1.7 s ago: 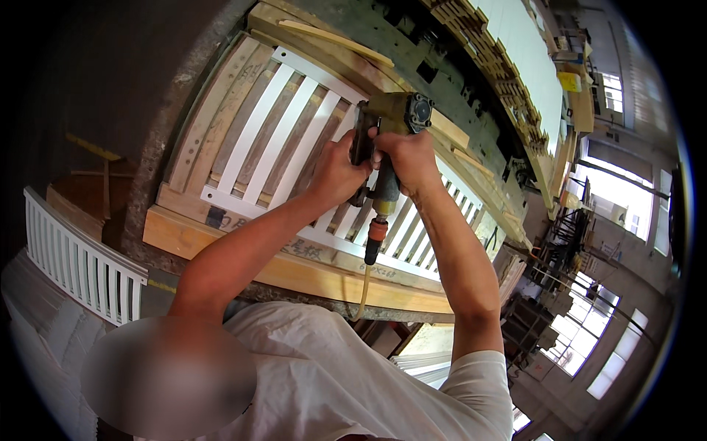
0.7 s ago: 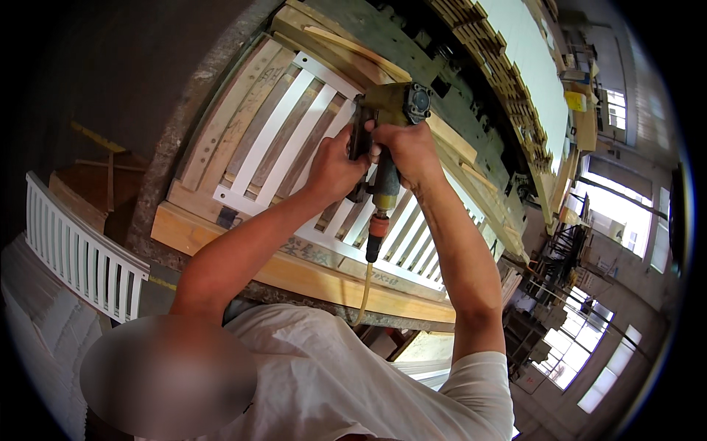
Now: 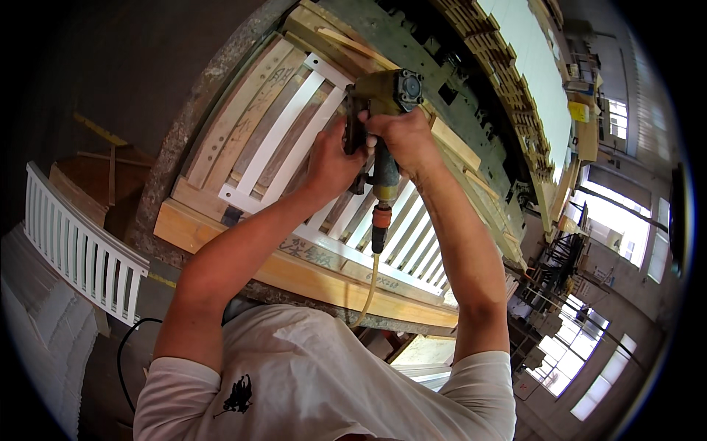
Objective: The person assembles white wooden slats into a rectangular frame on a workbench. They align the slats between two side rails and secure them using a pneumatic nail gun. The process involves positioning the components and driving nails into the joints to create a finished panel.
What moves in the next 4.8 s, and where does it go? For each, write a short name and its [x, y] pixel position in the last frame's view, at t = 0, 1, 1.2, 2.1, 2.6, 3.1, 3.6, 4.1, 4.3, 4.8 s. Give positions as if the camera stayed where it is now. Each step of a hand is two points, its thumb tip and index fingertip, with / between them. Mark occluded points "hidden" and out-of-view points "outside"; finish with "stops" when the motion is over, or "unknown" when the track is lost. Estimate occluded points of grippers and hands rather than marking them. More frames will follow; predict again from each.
green pneumatic nail gun: [379, 117] [361, 94] [360, 92] [444, 266] [434, 306] [426, 336] [427, 330] [446, 319] [446, 315] [446, 311]
silver strip of nails: hidden hidden hidden hidden [442, 295] [462, 254] [466, 257] [472, 307] [464, 306] [461, 300]
left hand: [371, 145]/[364, 120] [355, 129]/[347, 108] [352, 128]/[346, 108] [407, 298]/[432, 256] [443, 303]/[446, 292] [457, 252]/[460, 247] [461, 255]/[462, 252] [466, 313]/[472, 304] [460, 311]/[466, 301] [459, 307]/[464, 296]
right hand: [366, 117]/[370, 127] [346, 100]/[345, 102] [344, 98]/[343, 103] [448, 270]/[442, 253] [441, 313]/[440, 302] [429, 346]/[434, 333] [431, 340]/[435, 325] [449, 327]/[452, 319] [449, 322]/[446, 324] [452, 319]/[455, 307]

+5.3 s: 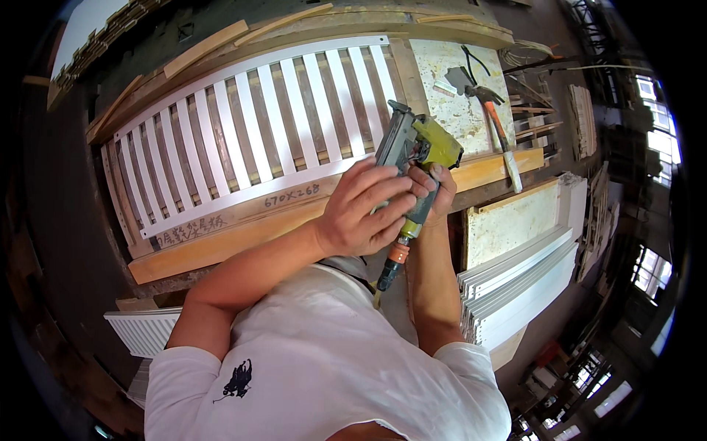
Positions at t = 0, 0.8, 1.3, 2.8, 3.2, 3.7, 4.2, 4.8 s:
green pneumatic nail gun: [415, 163] [440, 171] [436, 167] [393, 174] [378, 178] [372, 178] [369, 180] [350, 183]
left hand: [397, 225]/[408, 201] [427, 191]/[423, 174] [425, 188]/[416, 172] [390, 200]/[373, 176] [375, 205]/[359, 181] [368, 205]/[352, 182] [364, 206]/[349, 183] [347, 211]/[334, 188]
right hand: [441, 168]/[424, 150] [432, 174]/[428, 171] [428, 173]/[424, 167] [384, 187]/[379, 179] [368, 189]/[363, 181] [360, 192]/[355, 184] [358, 193]/[353, 186] [336, 197]/[332, 189]

